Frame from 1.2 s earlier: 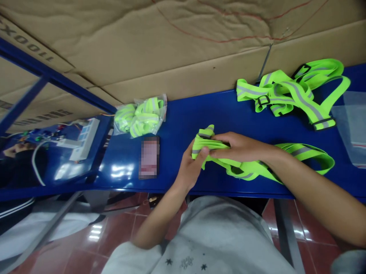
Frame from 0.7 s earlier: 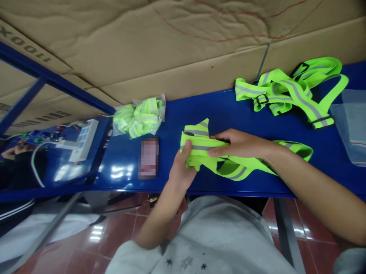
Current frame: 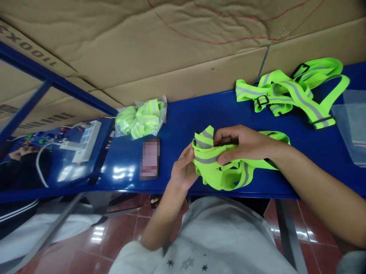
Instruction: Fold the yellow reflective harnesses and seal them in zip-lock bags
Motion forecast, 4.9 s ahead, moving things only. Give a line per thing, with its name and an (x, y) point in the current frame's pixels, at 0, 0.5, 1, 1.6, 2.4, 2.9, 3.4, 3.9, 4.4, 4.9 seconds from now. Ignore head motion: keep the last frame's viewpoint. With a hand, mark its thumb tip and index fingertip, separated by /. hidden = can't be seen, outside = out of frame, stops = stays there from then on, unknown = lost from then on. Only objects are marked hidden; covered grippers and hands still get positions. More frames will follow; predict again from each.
yellow reflective harness: (220, 160) (220, 158) (219, 159) (198, 157) (215, 170) (211, 164) (212, 158) (206, 159) stops
left hand: (196, 148)/(200, 143) (201, 154)/(211, 145) (211, 153)/(207, 149) (190, 148)/(181, 135) (188, 155)/(193, 143) (190, 142)/(203, 146) (188, 139)/(193, 134) (208, 155)/(200, 138) (199, 156)/(194, 140) (190, 153)/(193, 144)
right hand: (215, 163)/(214, 150) (203, 157)/(208, 141) (202, 151)/(203, 136) (209, 180)/(199, 149) (222, 179)/(220, 174) (215, 180)/(216, 177) (205, 166)/(205, 166) (201, 174)/(204, 168) (208, 179)/(204, 170) (216, 176)/(205, 169)

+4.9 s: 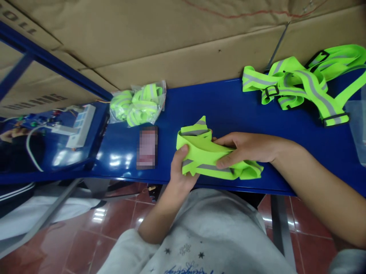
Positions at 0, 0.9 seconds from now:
right hand: (216, 170)/(205, 162) (218, 137)/(221, 140)

